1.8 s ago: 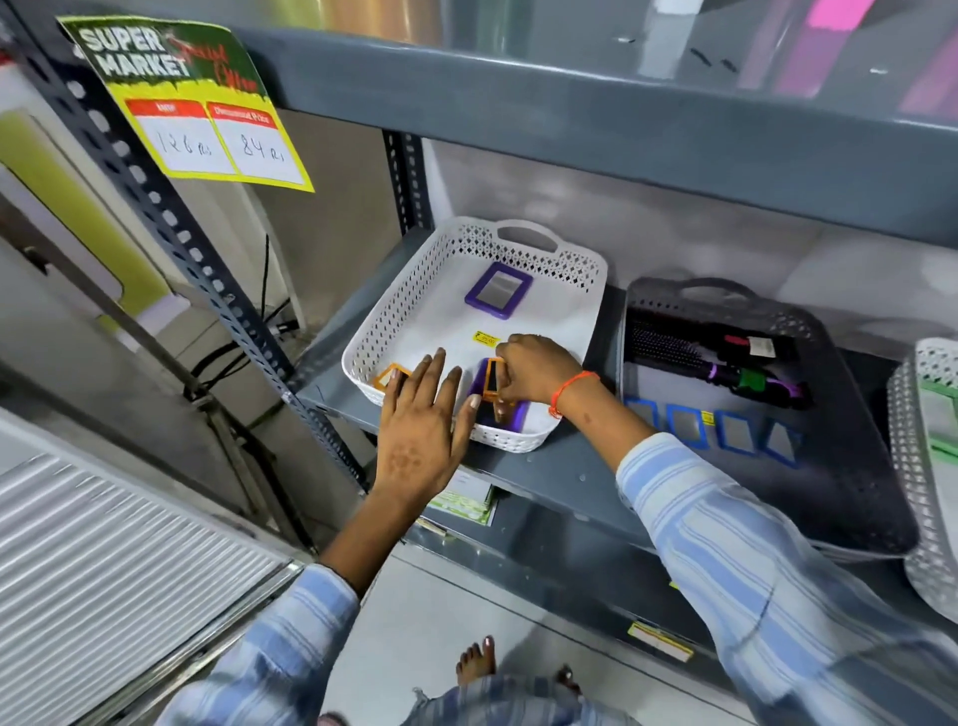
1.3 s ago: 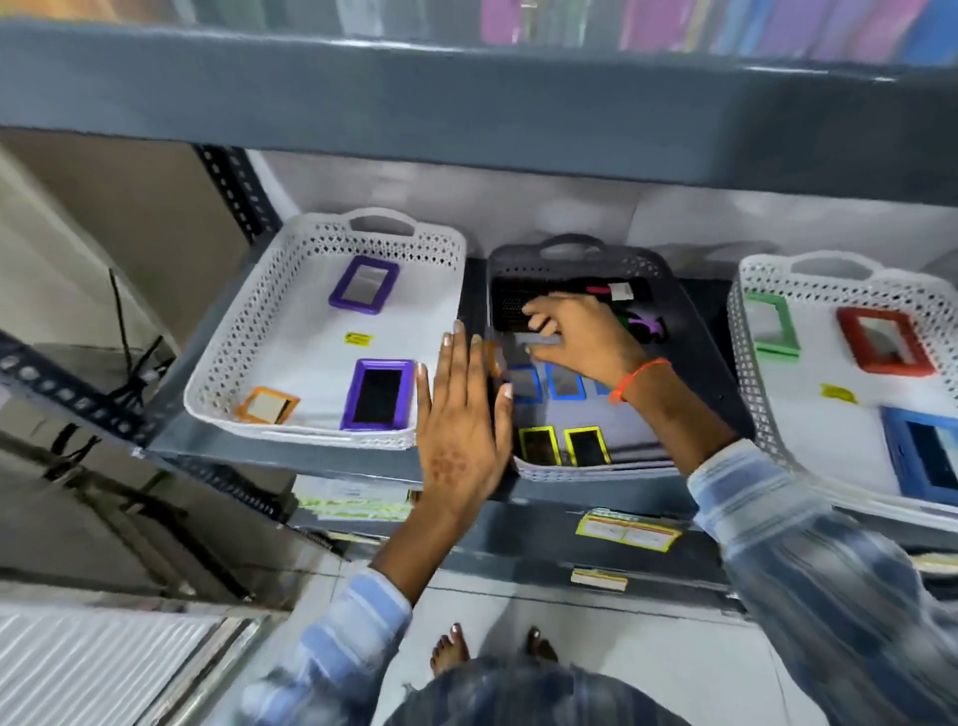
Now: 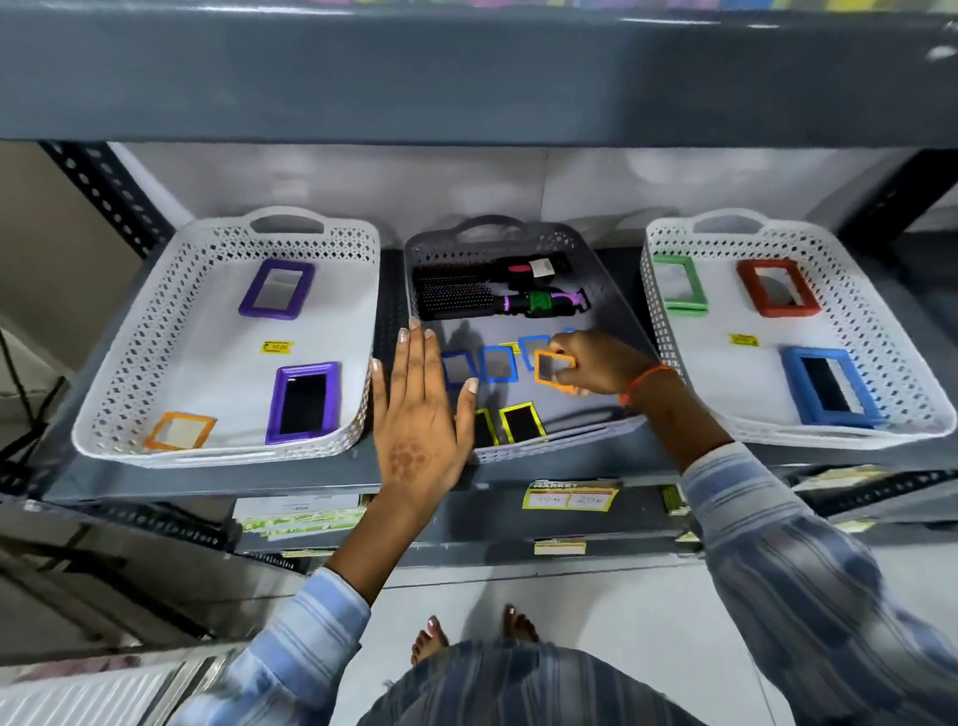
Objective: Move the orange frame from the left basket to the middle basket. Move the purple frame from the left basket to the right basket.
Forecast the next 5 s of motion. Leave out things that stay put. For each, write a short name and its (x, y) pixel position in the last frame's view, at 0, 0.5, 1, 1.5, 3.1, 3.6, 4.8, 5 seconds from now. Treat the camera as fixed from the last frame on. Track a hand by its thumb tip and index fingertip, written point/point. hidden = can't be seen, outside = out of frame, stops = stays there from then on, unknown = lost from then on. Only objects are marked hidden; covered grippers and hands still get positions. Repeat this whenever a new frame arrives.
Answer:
small orange frame: (555, 370) (571, 404) stops
small orange frame: (181, 431) (181, 431) (181, 431) (181, 431) (602, 387) hidden (608, 397) (608, 397)
purple frame: (304, 401) (304, 401) (304, 401) (304, 401) (304, 401) (304, 401) (409, 292) (550, 298)
left hand: (464, 379)/(422, 332) (467, 380)/(426, 333) (427, 373)/(376, 327) (161, 433)/(80, 417) (503, 365)/(461, 325) (372, 364)/(317, 331) (383, 353)/(321, 309) (496, 356)/(445, 304)
right hand: (555, 378)/(556, 366) (570, 407)/(572, 386) (514, 369)/(524, 346) (211, 363)/(213, 347) (616, 351)/(629, 361) (441, 347)/(459, 328) (414, 338)/(448, 289) (540, 339)/(582, 294)

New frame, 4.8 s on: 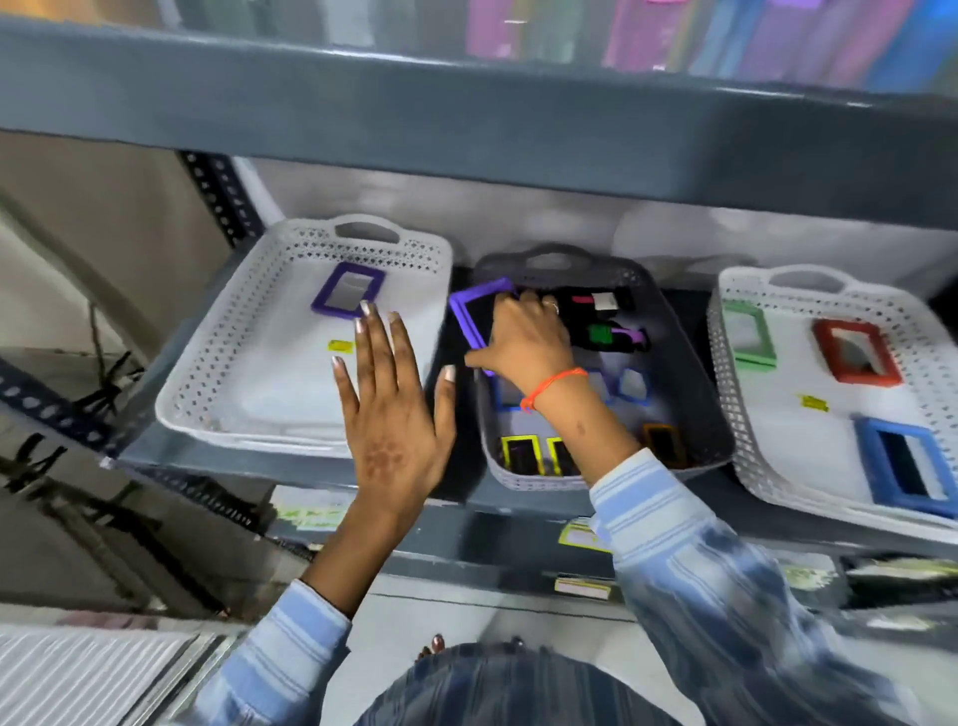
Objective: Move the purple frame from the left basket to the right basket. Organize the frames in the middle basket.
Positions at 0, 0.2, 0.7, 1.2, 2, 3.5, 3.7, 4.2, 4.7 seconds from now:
purple frame: (484, 313) (618, 336) (796, 431) (770, 432) (782, 444) stops
purple frame: (347, 290) (347, 290) (347, 290) (347, 290) (343, 289) (772, 357) (786, 426) (784, 438) (796, 446)
left hand: (452, 368)/(400, 318) (561, 386)/(516, 329) (598, 413)/(553, 356) (590, 404)/(546, 345) (302, 367)/(239, 338) (594, 427)/(541, 380) (585, 432)/(537, 382) (588, 430)/(538, 377) (565, 429)/(520, 379)
right hand: (479, 357)/(518, 313) (604, 375)/(652, 336) (765, 433)/(787, 435) (786, 416)/(793, 407) (344, 303)/(364, 296) (720, 383)/(751, 384) (751, 435)/(783, 427) (756, 410)/(780, 389) (624, 448)/(610, 435)

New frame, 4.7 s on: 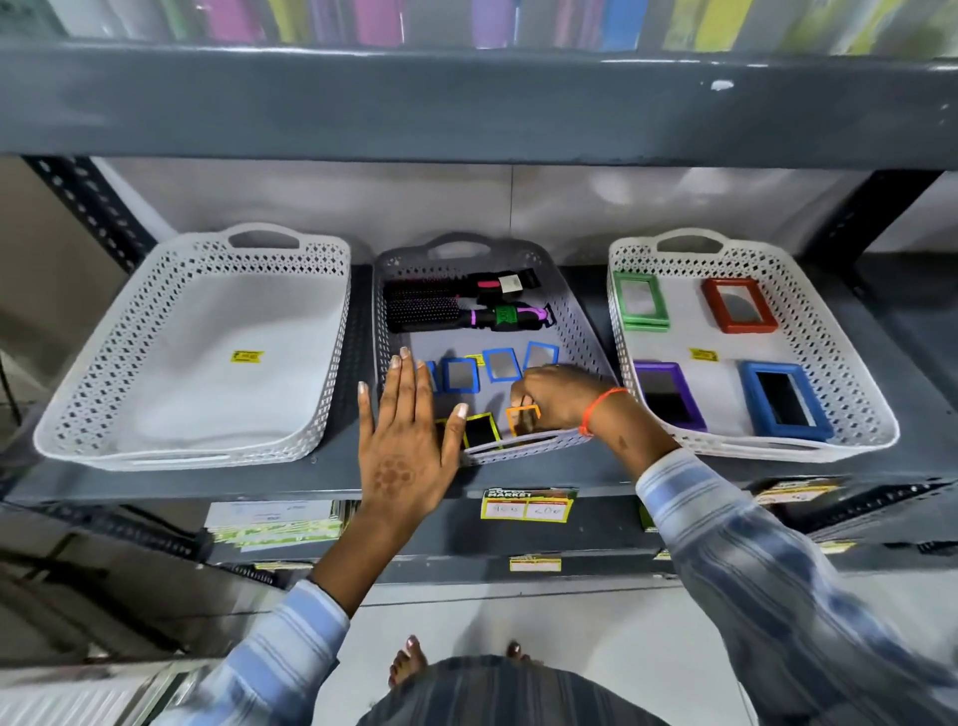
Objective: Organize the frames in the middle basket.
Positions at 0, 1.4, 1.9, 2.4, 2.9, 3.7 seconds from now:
small blue frame: (461, 374) (461, 374) (466, 368) (438, 369) (456, 371) (464, 372)
left hand: (457, 405)/(415, 364) (454, 404)/(414, 366) (456, 401)/(412, 362) (457, 400)/(411, 363) (449, 399)/(410, 365) (495, 417)/(458, 370)
right hand: (528, 418)/(518, 408) (541, 373)/(530, 339) (476, 392)/(465, 365) (459, 381)/(458, 375) (474, 418)/(461, 395) (543, 385)/(541, 348)

